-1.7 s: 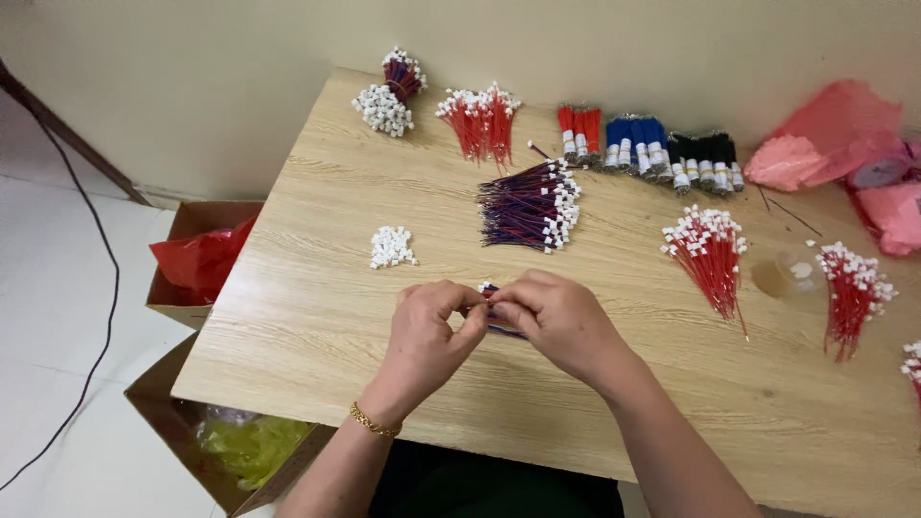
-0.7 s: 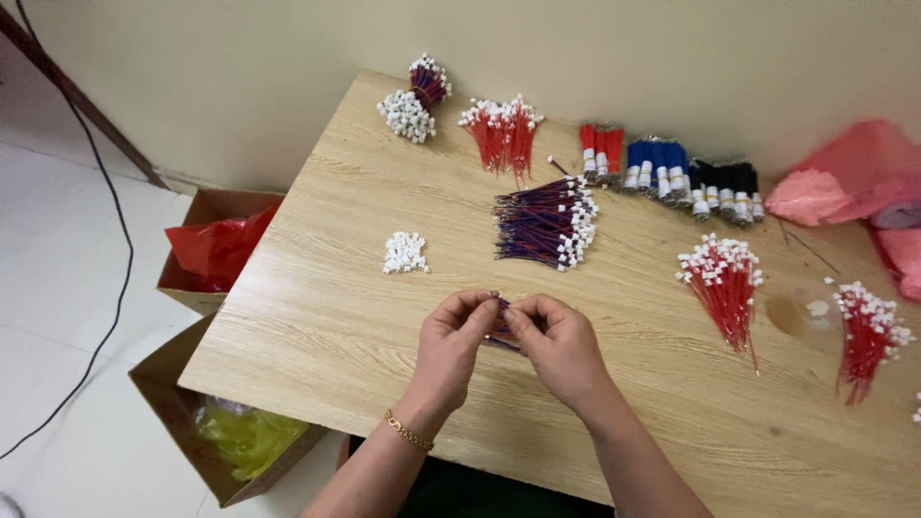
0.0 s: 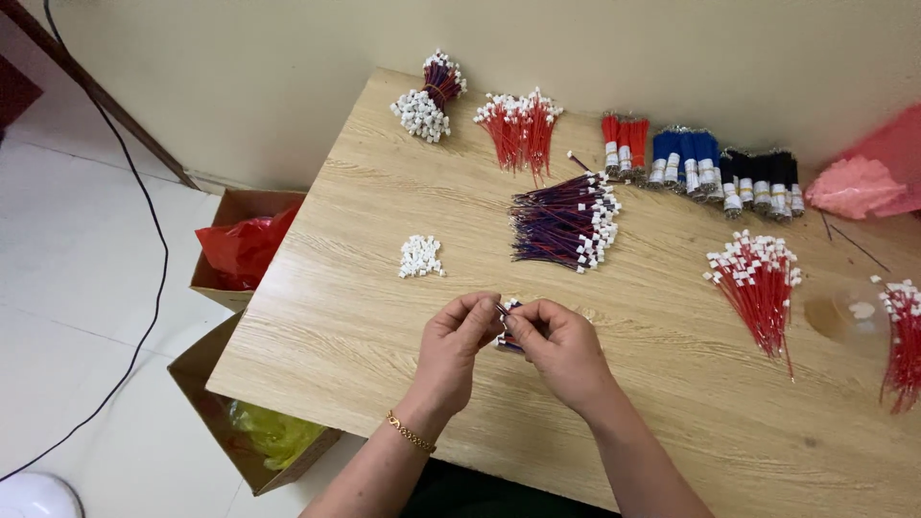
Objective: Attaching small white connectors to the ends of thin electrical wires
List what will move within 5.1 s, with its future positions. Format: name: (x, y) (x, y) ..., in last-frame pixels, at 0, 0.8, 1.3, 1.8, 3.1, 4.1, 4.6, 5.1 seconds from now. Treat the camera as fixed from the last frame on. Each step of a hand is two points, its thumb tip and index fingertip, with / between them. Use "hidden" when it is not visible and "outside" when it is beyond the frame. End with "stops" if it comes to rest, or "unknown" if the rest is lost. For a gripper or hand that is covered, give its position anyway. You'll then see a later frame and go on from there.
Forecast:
red and blue wire pair: (502, 309) (498, 282) (507, 290) (504, 291) (501, 298) stops
left hand: (491, 300)/(497, 299) (486, 273)/(493, 274) (495, 277)/(507, 281) (493, 281)/(499, 292) (483, 285)/(494, 289) (493, 298)/(495, 302) (447, 270)/(445, 270) (474, 290)/(470, 281)
right hand: (510, 320)/(506, 317) (501, 285)/(500, 284) (515, 292)/(514, 296) (511, 298)/(510, 303) (507, 306)/(507, 312) (503, 311)/(502, 315) (510, 300)/(509, 307) (505, 310)/(504, 312)

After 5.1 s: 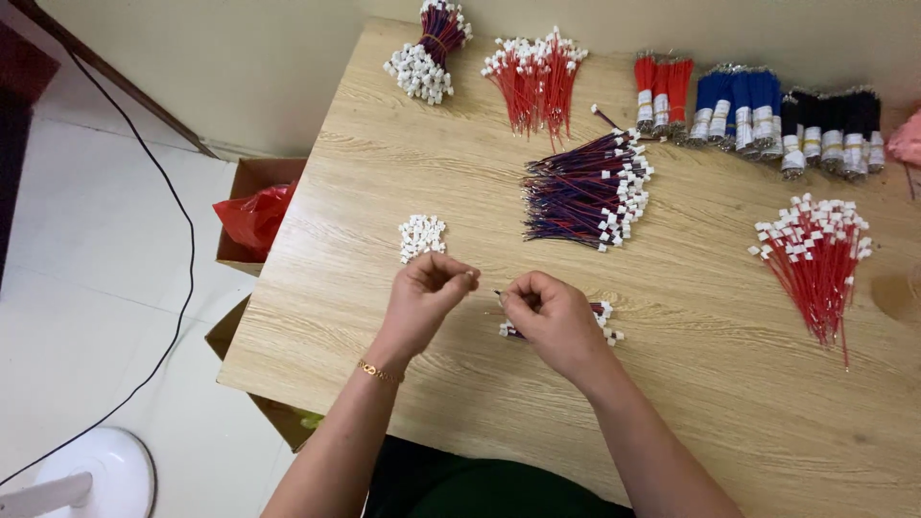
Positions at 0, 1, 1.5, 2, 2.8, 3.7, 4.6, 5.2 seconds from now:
red and blue wire pair: (501, 294) (509, 310) (509, 312) (502, 313) (517, 305) (523, 300) hidden hidden
small white connector: (473, 273) (494, 306) (495, 306) (498, 307) (505, 296) (521, 296) hidden hidden
red and blue wire pair: hidden hidden hidden hidden hidden hidden (577, 238) (610, 279)
left hand: (474, 281)/(469, 271) (481, 297)/(501, 295) (485, 300)/(501, 295) (489, 301)/(503, 298) (495, 286)/(504, 277) (509, 291)/(517, 285) (514, 283)/(518, 270) (606, 278)/(614, 273)
right hand: (506, 306)/(505, 307) (509, 324)/(514, 327) (512, 322)/(517, 325) (510, 318)/(513, 324) (519, 319)/(523, 317) (527, 304)/(533, 313) (597, 258)/(608, 250) (618, 290)/(618, 281)

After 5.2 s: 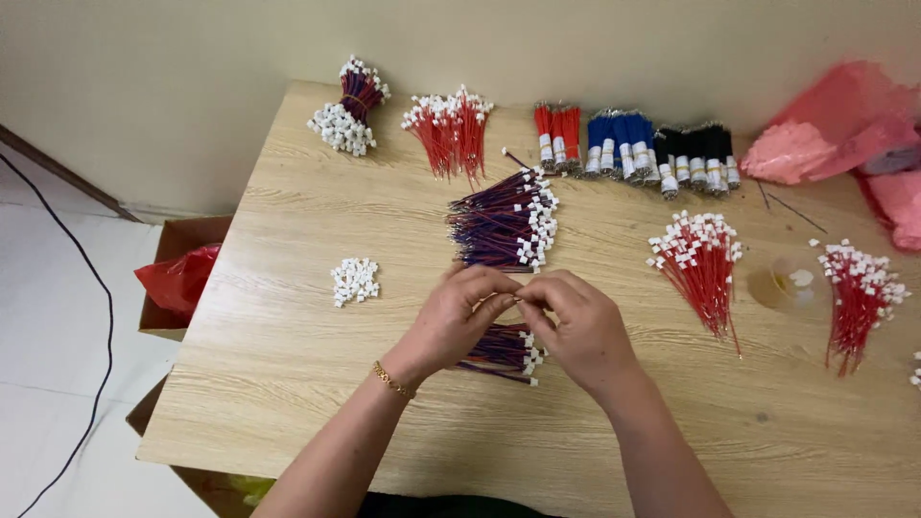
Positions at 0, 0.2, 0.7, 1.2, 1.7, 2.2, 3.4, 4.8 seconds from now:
red and blue wire pair: (517, 296) (530, 281) (509, 292) (498, 299) (462, 315) (459, 313) (433, 329) (440, 318)
left hand: (514, 296)/(521, 291) (513, 292)/(530, 271) (499, 293)/(505, 262) (462, 311)/(469, 312) (450, 318)/(452, 319) (424, 308)/(439, 308) (388, 330)/(381, 308) (384, 293)/(381, 291)
right hand: (523, 306)/(521, 297) (559, 285)/(563, 276) (522, 299)/(518, 284) (532, 296)/(535, 279) (468, 315)/(471, 308) (470, 323)/(469, 323) (436, 340)/(437, 338) (442, 328)/(443, 328)

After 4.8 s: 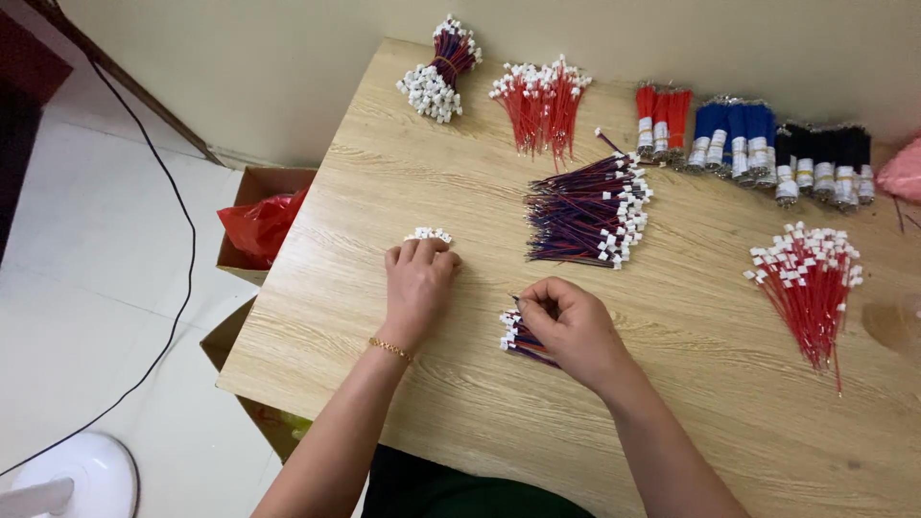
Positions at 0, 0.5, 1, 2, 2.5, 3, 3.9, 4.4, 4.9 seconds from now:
red and blue wire pair: (518, 301) (530, 303) (526, 305) (522, 309) (521, 305) (526, 300) (542, 308) hidden hidden
red and blue wire pair: hidden hidden hidden hidden hidden hidden hidden (570, 254) (594, 258)
left hand: (456, 266)/(454, 264) (506, 295)/(505, 283) (505, 300)/(515, 289) (509, 303)/(515, 293) (505, 292)/(514, 285) (504, 293)/(514, 283) (531, 306)/(538, 301) (516, 302)/(524, 290) (560, 276)/(568, 246)
right hand: (520, 311)/(520, 311) (535, 313)/(538, 312) (536, 319)/(536, 319) (525, 317)/(527, 319) (524, 314)/(527, 314) (535, 304)/(540, 313) (550, 315)/(551, 305) (598, 262)/(607, 252) (637, 267)/(636, 255)

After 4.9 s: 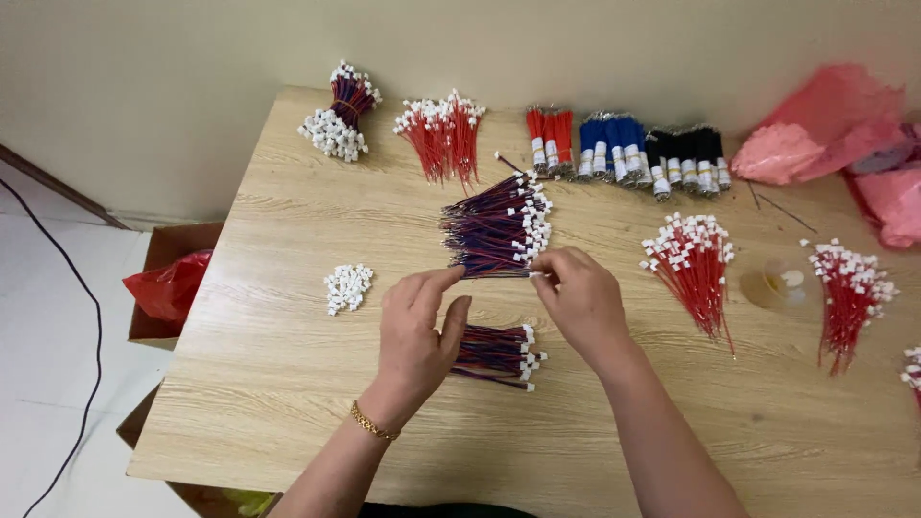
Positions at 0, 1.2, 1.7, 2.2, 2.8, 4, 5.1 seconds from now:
red and blue wire pair: (499, 275) (474, 325) (461, 330) (460, 328) (454, 325) (453, 330) (445, 337)
left hand: (464, 298)/(465, 269) (450, 332)/(457, 334) (435, 323)/(447, 324) (447, 325)/(451, 326) (441, 324)/(448, 326) (437, 323)/(448, 328) (355, 315)/(341, 311)
right hand: (538, 277)/(534, 267) (497, 316)/(492, 299) (476, 336)/(477, 335) (474, 330)/(476, 332) (462, 327)/(457, 321) (461, 337)/(466, 335) (451, 343)/(451, 343)

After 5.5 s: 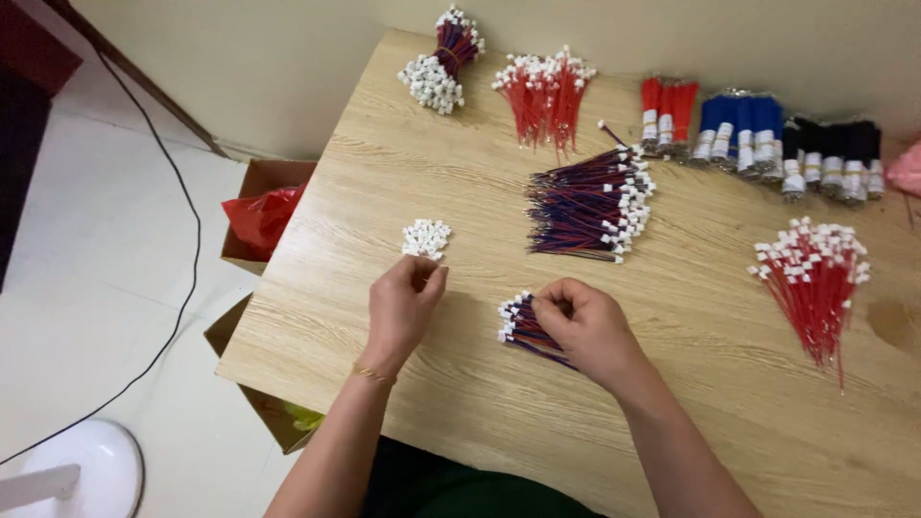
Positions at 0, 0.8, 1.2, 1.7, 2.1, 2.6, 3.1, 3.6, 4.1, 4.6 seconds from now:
small white connector: hidden (518, 310) (523, 314) (526, 310) (528, 309) (528, 308) (528, 307) (530, 307) (536, 295) hidden
left hand: (447, 275)/(441, 271) (507, 298)/(526, 306) (511, 303)/(530, 316) (512, 301)/(530, 317) (520, 302)/(533, 315) (513, 295)/(518, 301) (517, 297)/(518, 291) (518, 300)/(519, 294) (530, 303)/(532, 296) (514, 308)/(518, 303)
right hand: (535, 308)/(534, 311) (543, 332)/(549, 336) (544, 331)/(549, 339) (544, 326)/(548, 335) (544, 323)/(547, 336) (531, 335)/(525, 324) (537, 324)/(549, 327) (544, 322)/(553, 330) (544, 323)/(549, 317) (603, 242)/(611, 234)

